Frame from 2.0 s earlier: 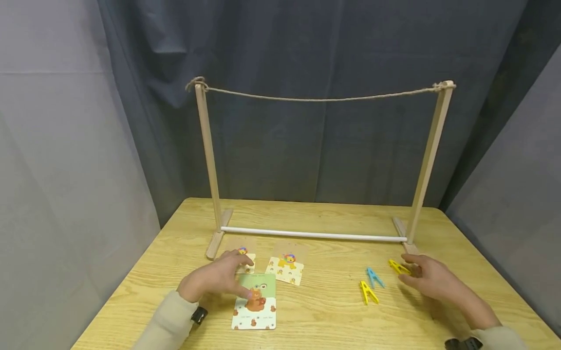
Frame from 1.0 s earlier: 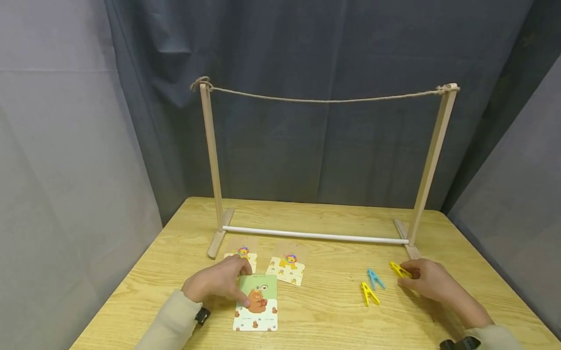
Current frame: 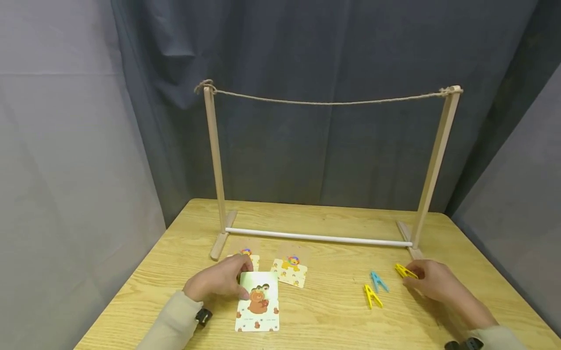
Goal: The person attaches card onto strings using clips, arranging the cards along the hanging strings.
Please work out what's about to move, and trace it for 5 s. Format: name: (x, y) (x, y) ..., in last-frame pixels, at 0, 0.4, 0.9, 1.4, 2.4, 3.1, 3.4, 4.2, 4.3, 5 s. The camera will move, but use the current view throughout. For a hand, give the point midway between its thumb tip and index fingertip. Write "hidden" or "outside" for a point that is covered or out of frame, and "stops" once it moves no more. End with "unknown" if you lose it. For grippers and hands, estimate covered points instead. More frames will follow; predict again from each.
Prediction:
green and white bear card: (259, 301) (258, 298) (260, 294) (260, 288) (261, 281) (261, 276) (262, 271) (264, 259) (264, 257) (265, 252)
yellow clothespin: (405, 272) (404, 263) (402, 257) (401, 250) (402, 244) (400, 238) (399, 237) (398, 231) (397, 230) (395, 226)
left hand: (260, 281) (260, 277) (262, 269) (261, 263) (262, 257) (262, 251) (261, 247) (262, 237) (262, 237) (261, 230)
right hand: (408, 270) (409, 264) (406, 257) (405, 250) (407, 243) (406, 238) (405, 236) (404, 231) (403, 231) (400, 226)

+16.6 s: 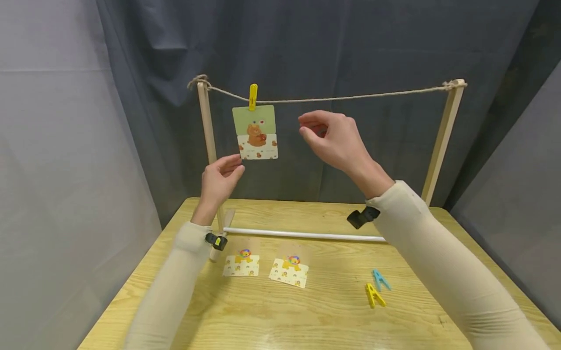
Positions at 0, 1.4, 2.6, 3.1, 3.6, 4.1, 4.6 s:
left hand: (251, 162) (256, 229) (253, 239) stops
right hand: (307, 127) (364, 237) (376, 281) (379, 290) (381, 295) stops

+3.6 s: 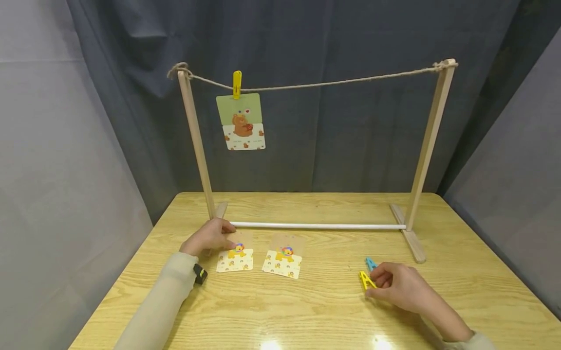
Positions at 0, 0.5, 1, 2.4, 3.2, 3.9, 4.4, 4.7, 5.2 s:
yellow clothespin: (366, 281) (366, 281) (367, 281) (365, 280) (364, 279) (364, 277) (364, 273) stops
left hand: (246, 236) (246, 236) (246, 236) (245, 235) (245, 234) (244, 232) (245, 229) (244, 228) (244, 224)

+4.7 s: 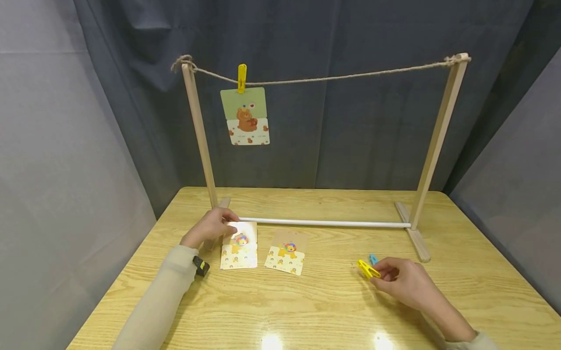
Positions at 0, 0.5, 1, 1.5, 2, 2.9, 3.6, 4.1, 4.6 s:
beige and cream cartoon card: (239, 245) (241, 245) (242, 244) (243, 241) (246, 237) (248, 233) (250, 230) stops
yellow clothespin: (368, 269) (369, 268) (370, 267) (370, 264) (371, 263) (374, 259) (376, 251) (377, 244) (374, 234)
left hand: (247, 224) (247, 220) (248, 219) (248, 215) (249, 212) (248, 210) (249, 207) stops
right hand: (377, 274) (377, 272) (377, 270) (378, 268) (378, 267) (381, 262) (383, 255) (383, 248) (382, 237)

